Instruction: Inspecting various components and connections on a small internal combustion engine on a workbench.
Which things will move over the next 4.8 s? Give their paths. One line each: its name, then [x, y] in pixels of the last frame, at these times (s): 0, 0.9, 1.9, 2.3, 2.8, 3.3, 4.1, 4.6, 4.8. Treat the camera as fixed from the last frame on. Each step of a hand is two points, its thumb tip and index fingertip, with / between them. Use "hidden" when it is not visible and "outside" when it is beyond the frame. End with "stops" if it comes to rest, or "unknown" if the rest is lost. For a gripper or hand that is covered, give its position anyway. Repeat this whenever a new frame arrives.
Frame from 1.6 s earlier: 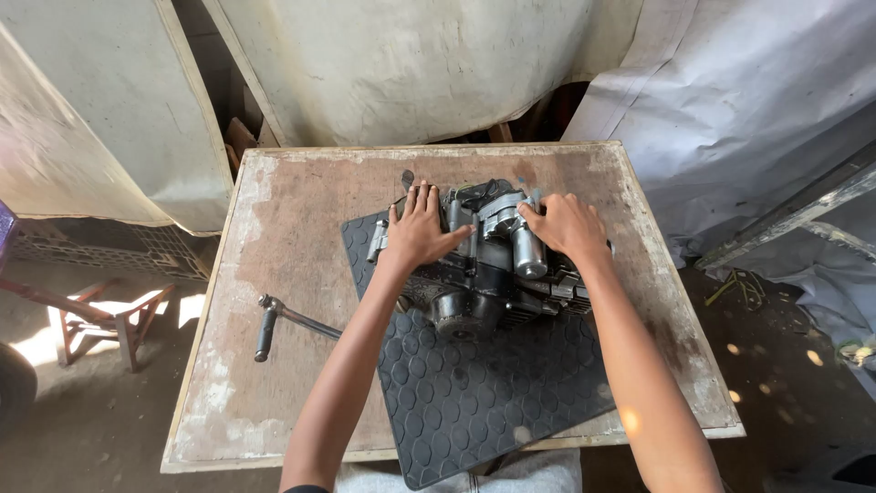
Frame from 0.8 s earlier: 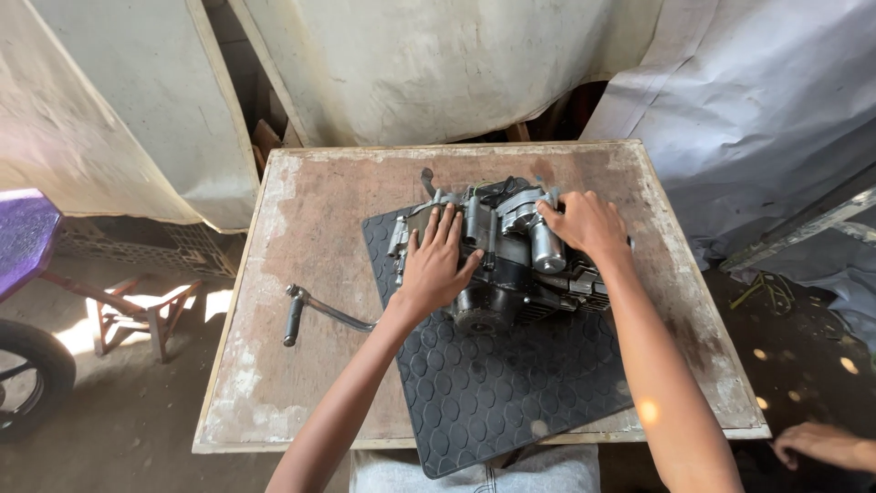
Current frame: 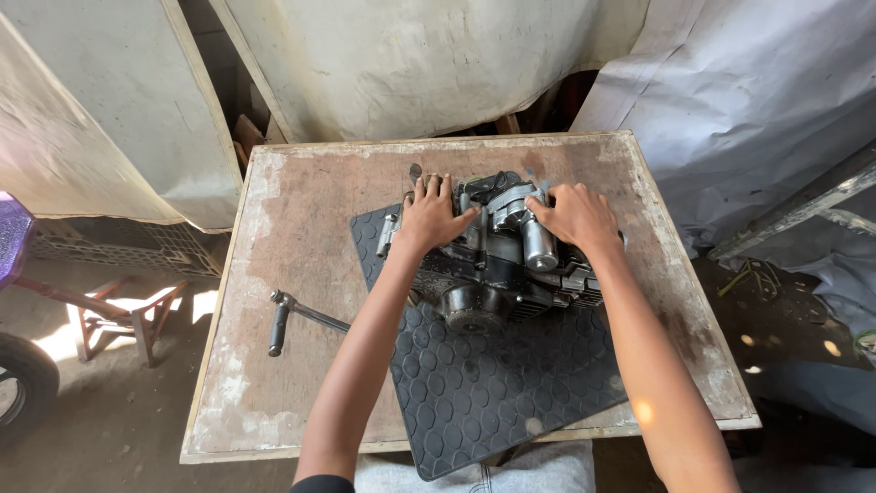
dark olive folded sandpaper sheet: [435, 194] [438, 191] [451, 218] [442, 218] [441, 207] [443, 204] [417, 210] [431, 199] [436, 193]
left hand: [477, 212]/[446, 178] [442, 197]/[429, 177] [426, 218]/[426, 204] [414, 201]/[412, 186] [439, 216]/[445, 202] [463, 226]/[440, 196] [485, 241]/[446, 187] [479, 219]/[445, 180] [480, 216]/[456, 177]

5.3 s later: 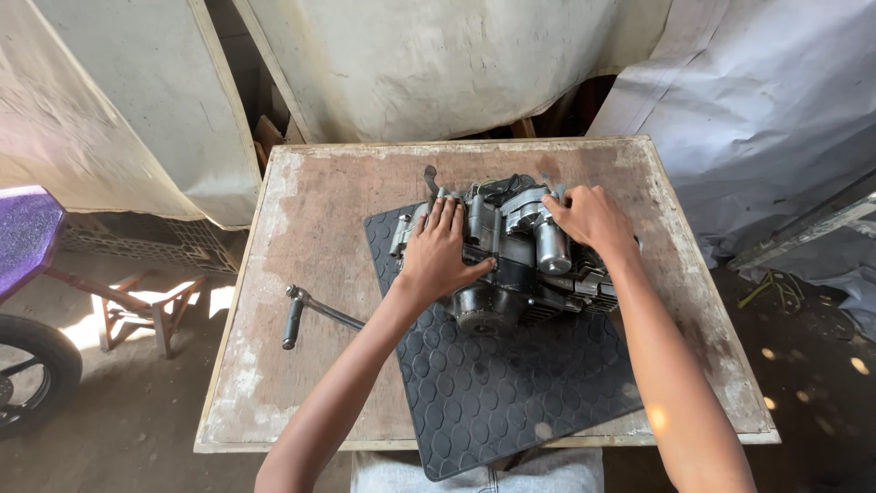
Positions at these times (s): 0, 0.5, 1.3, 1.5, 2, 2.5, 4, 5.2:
dark olive folded sandpaper sheet: [435, 216] [439, 208] [444, 195] [444, 198] [443, 210] hidden [452, 209] [446, 225]
left hand: [493, 263]/[458, 205] [499, 224]/[468, 177] [501, 237]/[463, 164] [501, 224]/[468, 158] [497, 271]/[459, 186] [505, 216]/[470, 162] [489, 239]/[465, 195] [440, 210]/[438, 212]

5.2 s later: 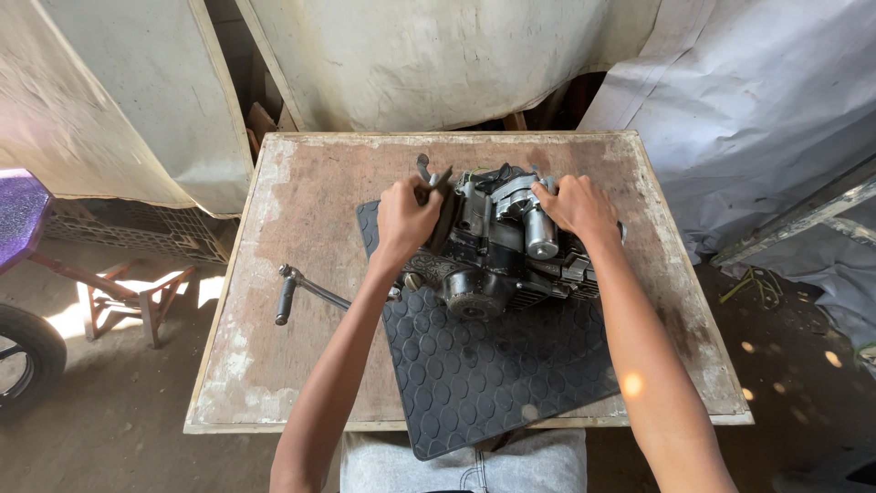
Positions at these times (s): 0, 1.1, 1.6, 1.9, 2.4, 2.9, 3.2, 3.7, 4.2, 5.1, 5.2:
dark olive folded sandpaper sheet: [439, 208] [466, 177] [411, 195] [440, 210] [459, 201] [459, 183] [429, 203] [422, 217] [425, 197] [418, 214] [422, 205]
left hand: [434, 193]/[432, 195] [447, 132]/[440, 115] [380, 162]/[377, 151] [455, 200]/[449, 188] [461, 188]/[459, 170] [495, 179]/[460, 152] [493, 188]/[453, 154] [494, 206]/[453, 160] [487, 171]/[439, 141] [500, 201]/[453, 154] [491, 189]/[454, 145]
right hand: [534, 192]/[556, 208] [531, 185]/[557, 208] [535, 182]/[560, 212] [532, 185]/[561, 209] [539, 182]/[562, 209] [564, 189]/[566, 203] [557, 193]/[560, 193] [546, 204]/[556, 200] [548, 175]/[569, 209] [563, 203]/[568, 214] [563, 200]/[569, 215]

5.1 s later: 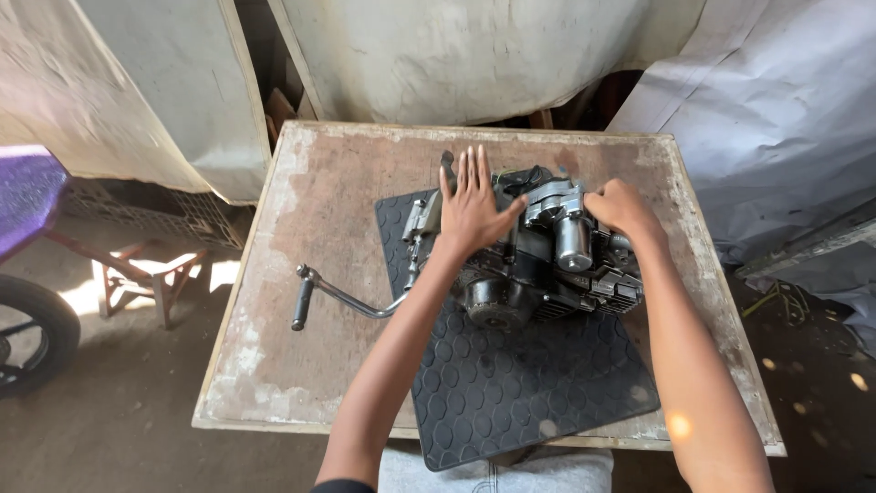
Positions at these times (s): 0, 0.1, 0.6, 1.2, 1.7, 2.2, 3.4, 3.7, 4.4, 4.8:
dark olive folded sandpaper sheet: [441, 210] [444, 200] [439, 209] [447, 201] [465, 198] [468, 205] [479, 206] [472, 211] [467, 189] [461, 226]
left hand: [527, 201]/[481, 148] [518, 187]/[482, 138] [514, 202]/[494, 166] [537, 196]/[499, 147] [469, 187]/[466, 158] [476, 208]/[456, 153] [516, 260]/[477, 194] [517, 268]/[483, 195] [518, 217]/[485, 157] [507, 272]/[479, 213]

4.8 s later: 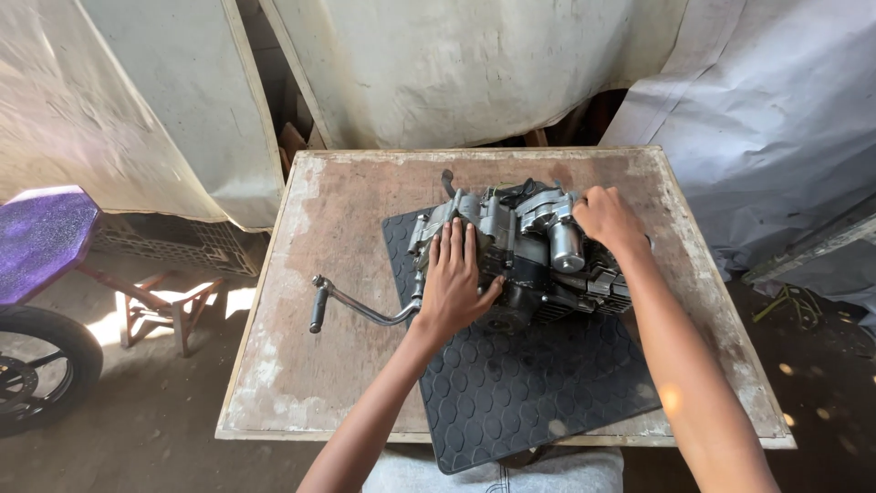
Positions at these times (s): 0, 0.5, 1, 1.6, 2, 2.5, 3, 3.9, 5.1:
dark olive folded sandpaper sheet: [453, 236] [442, 214] [443, 224] [446, 208] [446, 208] [442, 225] [455, 204] [446, 213] [472, 199]
left hand: [498, 276]/[469, 223] [515, 240]/[472, 179] [503, 241]/[467, 191] [513, 228]/[471, 185] [513, 216]/[468, 178] [509, 252]/[461, 205] [497, 206]/[451, 194] [485, 217]/[456, 193] [507, 210]/[472, 171]
right hand: [586, 202]/[589, 220] [583, 205]/[585, 219] [587, 207]/[587, 213] [589, 209]/[590, 213] [587, 203]/[589, 206] [587, 207]/[590, 199] [585, 205]/[585, 207] [578, 207]/[587, 215] [575, 196]/[583, 208]

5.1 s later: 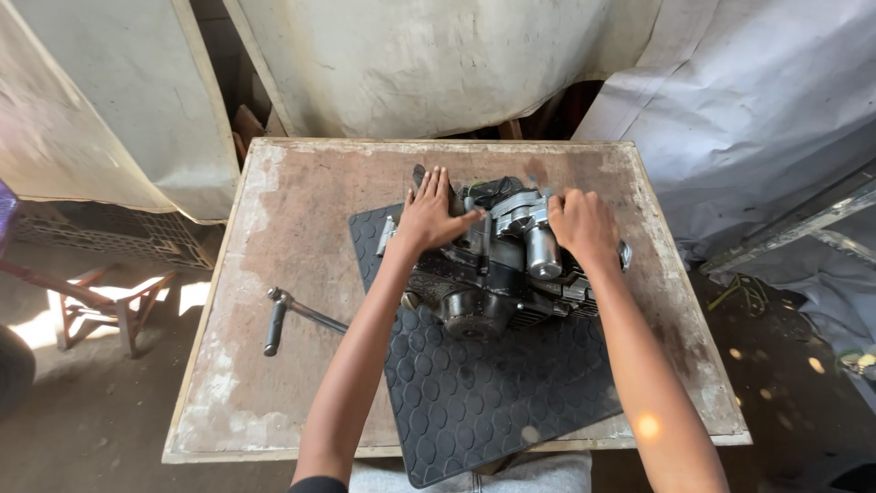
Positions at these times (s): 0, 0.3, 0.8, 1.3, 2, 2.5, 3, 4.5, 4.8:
dark olive folded sandpaper sheet: [445, 201] [448, 200] [430, 216] [418, 216] [407, 214] [423, 208] [409, 216] [437, 224] [458, 215]
small black and silver engine with kick-start lever: [491, 264] [491, 264] [491, 264] [491, 264] [491, 264] [475, 260] [474, 259] [482, 259] [493, 264]
left hand: [482, 215]/[445, 170] [480, 216]/[446, 173] [451, 248]/[439, 192] [437, 240]/[434, 197] [411, 230]/[414, 203] [422, 209]/[419, 188] [451, 229]/[446, 202] [486, 263]/[473, 223] [512, 264]/[490, 219]
right hand: [553, 202]/[560, 212] [551, 200]/[562, 209] [552, 208]/[557, 217] [561, 200]/[560, 208] [591, 165]/[580, 168] [532, 193]/[527, 187] [532, 210]/[564, 222] [559, 230]/[575, 233] [575, 236]/[590, 245]

